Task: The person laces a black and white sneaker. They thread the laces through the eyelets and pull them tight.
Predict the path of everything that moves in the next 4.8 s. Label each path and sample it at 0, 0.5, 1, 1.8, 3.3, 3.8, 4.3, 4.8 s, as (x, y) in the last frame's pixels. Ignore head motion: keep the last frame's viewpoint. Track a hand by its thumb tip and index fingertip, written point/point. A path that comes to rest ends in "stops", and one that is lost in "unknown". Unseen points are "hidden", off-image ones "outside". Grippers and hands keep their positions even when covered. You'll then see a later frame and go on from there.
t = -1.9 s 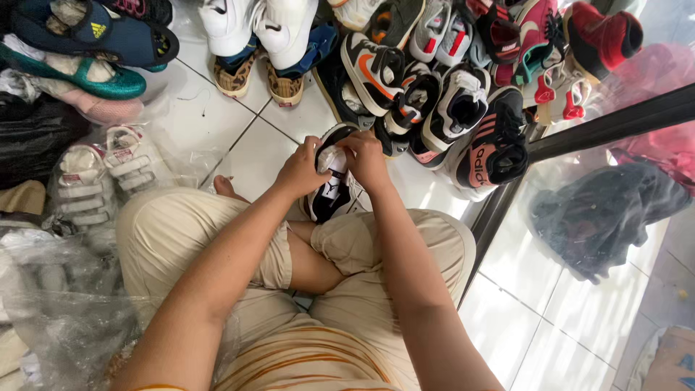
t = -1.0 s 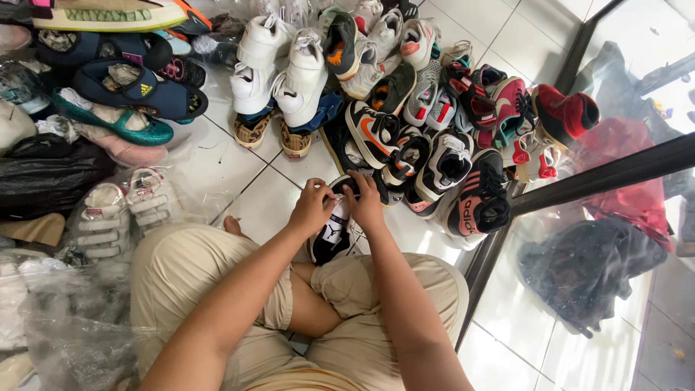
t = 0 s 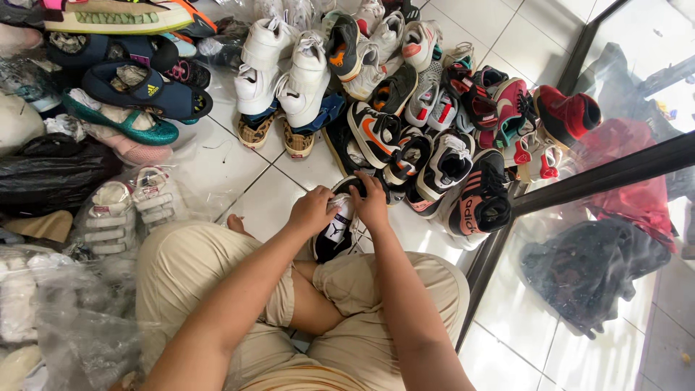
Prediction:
black and white Jordan sneaker: (337, 220) (336, 220) (336, 221) (337, 221) (339, 218) (331, 215) (329, 215) (317, 217)
white shoelace: (339, 202) (329, 199) (337, 201) (319, 196) (272, 177) (322, 196) (320, 202) (317, 200)
left hand: (336, 208)/(331, 197) (319, 204)/(314, 202) (335, 207)/(330, 197) (296, 178)/(298, 183) (196, 154)/(203, 156) (324, 200)/(314, 202) (318, 203)/(317, 207) (307, 200)/(297, 203)
right hand: (353, 185)/(356, 170) (351, 187)/(354, 170) (351, 185)/(354, 169) (348, 188)/(353, 171) (365, 171)/(352, 168) (354, 177)/(345, 166) (351, 179)/(347, 168) (333, 210)/(340, 217)

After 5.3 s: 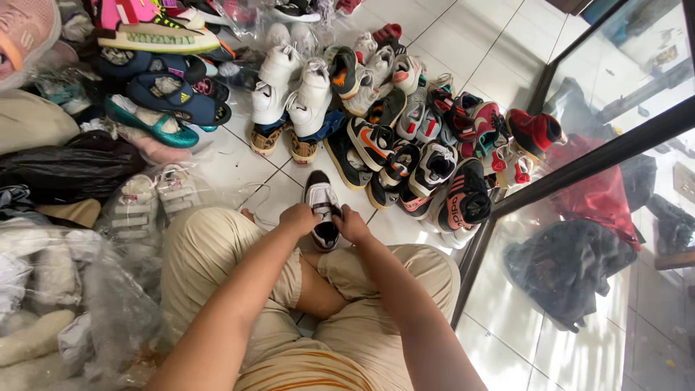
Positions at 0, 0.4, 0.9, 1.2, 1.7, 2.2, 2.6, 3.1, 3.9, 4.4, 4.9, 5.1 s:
black and white Jordan sneaker: (323, 210) (329, 204) (320, 235) (323, 241) (332, 197) (325, 200) (323, 211) (325, 212) (329, 204) (328, 196) stops
white shoelace: (320, 195) (332, 179) (331, 184) (336, 181) (344, 161) (327, 188) (314, 187) (289, 182) (290, 185) (329, 197) (334, 188) (334, 182)
left hand: (319, 211)/(308, 214) (327, 203)/(313, 205) (324, 225)/(300, 225) (326, 219)/(303, 221) (325, 184)/(309, 191) (328, 202)/(304, 205) (302, 187)/(297, 193) (255, 166)/(250, 166) (244, 175)/(232, 156) (309, 207)/(304, 206) (305, 177)/(307, 184) (277, 160)/(286, 165)
right hand: (333, 215)/(342, 216) (345, 209)/(353, 211) (348, 229)/(361, 228) (351, 221)/(372, 224) (348, 204)/(354, 196) (331, 209)/(338, 206) (334, 226)/(342, 221) (339, 231)/(339, 232) (338, 227)/(338, 225) (348, 213)/(347, 224) (373, 194)/(366, 195) (383, 192)/(377, 191)

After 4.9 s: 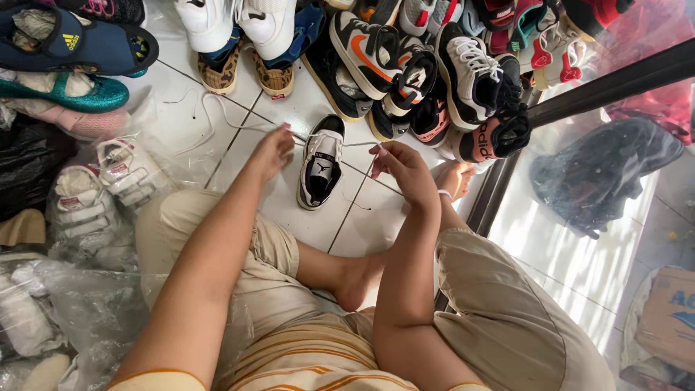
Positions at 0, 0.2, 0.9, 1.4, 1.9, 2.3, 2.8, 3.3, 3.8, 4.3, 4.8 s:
white shoelace: (326, 139) (325, 137) (326, 136) (323, 133) (402, 136) (436, 109) (331, 148) (326, 143) (325, 135) (323, 139) (330, 144)
left hand: (285, 123)/(290, 128) (242, 107)/(256, 112) (75, 107)/(101, 95) (87, 104)/(109, 93) (387, 91)/(393, 114) (447, 74)/(420, 116) (239, 78)/(232, 87) (314, 144)/(309, 143) (314, 139)/(310, 145) (302, 139)/(297, 142) (311, 143)/(308, 143)
right hand: (380, 151)/(370, 151) (396, 153)/(387, 150) (518, 181)/(506, 182) (584, 205)/(531, 205) (448, 103)/(460, 69) (459, 85)/(453, 80) (441, 121)/(445, 121) (347, 153)/(343, 150) (308, 150)/(327, 146) (314, 148)/(328, 146) (365, 146)/(361, 143)

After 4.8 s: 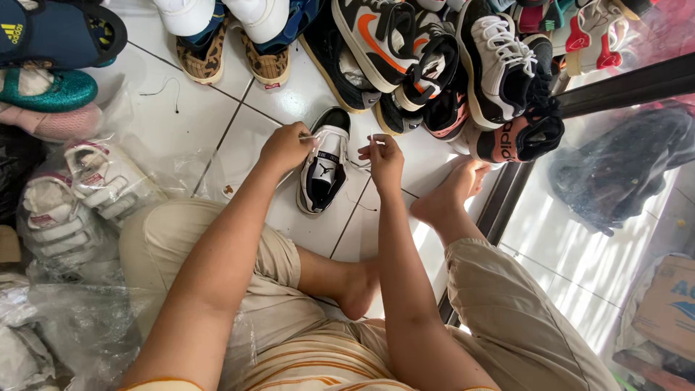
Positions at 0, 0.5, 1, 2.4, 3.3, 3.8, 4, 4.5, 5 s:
black and white Jordan sneaker: (325, 161) (325, 161) (322, 161) (319, 168) (321, 174) (319, 180) (318, 181) (325, 186) (325, 189)
white shoelace: (335, 141) (324, 135) (328, 135) (322, 148) (324, 149) (321, 153) (320, 158) (330, 163) (332, 164)
left hand: (312, 141)/(309, 140) (303, 138)/(302, 136) (292, 125)/(300, 117) (307, 141)/(309, 141) (313, 150)/(313, 152) (308, 148)/(317, 142) (307, 154)/(317, 151) (318, 163)/(327, 159) (321, 172)/(331, 163)
right hand: (373, 143)/(369, 138) (371, 150)/(388, 136) (335, 163)/(347, 155) (340, 158)/(328, 146) (338, 159)/(327, 148) (332, 165)/(323, 153) (328, 168)/(322, 156) (336, 162)/(336, 158) (332, 167)/(336, 164)

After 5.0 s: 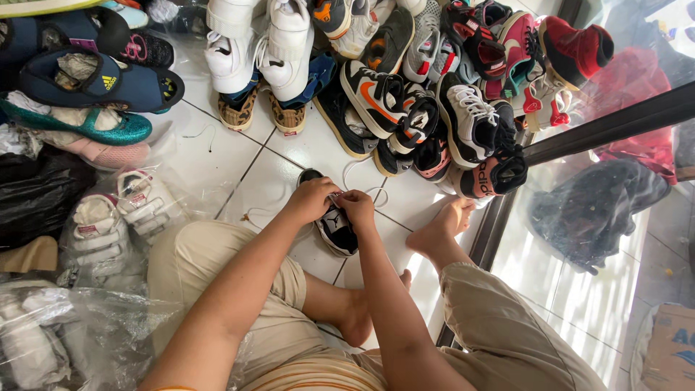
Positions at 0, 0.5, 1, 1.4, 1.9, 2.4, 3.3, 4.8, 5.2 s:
black and white Jordan sneaker: (331, 215) (330, 215) (318, 204) (318, 205) (317, 205) (320, 204) (325, 190) (327, 195) (327, 196)
white shoelace: (337, 195) (336, 194) (338, 185) (348, 178) (410, 196) (364, 202) (341, 188) (351, 195) (361, 201)
left hand: (328, 200)/(337, 193) (327, 198)/(331, 187) (297, 176)/(281, 161) (317, 209)/(312, 174) (315, 204)/(290, 159) (312, 200)/(288, 175) (325, 187)/(314, 161) stops
right hand: (337, 200)/(340, 197) (346, 193)/(347, 195) (363, 186)/(363, 188) (399, 164)/(400, 167) (583, 221)/(570, 214) (445, 167)/(449, 164) (346, 195)/(346, 193) (356, 204)/(352, 198) (365, 206)/(366, 205)

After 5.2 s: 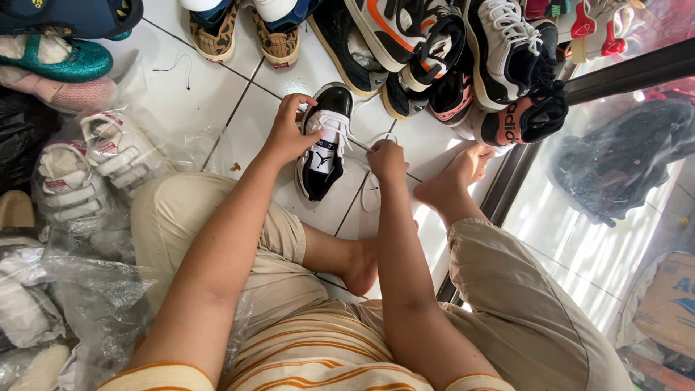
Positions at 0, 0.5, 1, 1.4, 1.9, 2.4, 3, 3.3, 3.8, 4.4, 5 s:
black and white Jordan sneaker: (324, 143) (301, 132) (308, 152) (307, 155) (307, 155) (307, 155) (308, 154) (316, 151) (324, 146) (327, 143) (328, 141)
white shoelace: (364, 147) (373, 121) (387, 139) (347, 145) (332, 132) (331, 134) (329, 138) (334, 135) (341, 137) stops
left hand: (319, 133)/(312, 105) (289, 122)/(282, 94) (305, 138)/(303, 115) (313, 113)/(319, 97) (312, 111)/(314, 108) (324, 124)/(325, 119) (305, 151)/(287, 131) (315, 145)/(305, 120) (328, 145)/(318, 111) (330, 147)/(323, 106) (331, 145)/(324, 104)
right hand: (369, 152)/(370, 151) (496, 114)/(486, 115) (564, 128)/(531, 102) (372, 105)/(356, 94) (336, 138)/(328, 109) (335, 126)/(334, 122) (337, 133)/(337, 128) (341, 130)/(340, 124) (344, 128)/(344, 126) (345, 132)/(343, 131) (338, 131)/(342, 128)

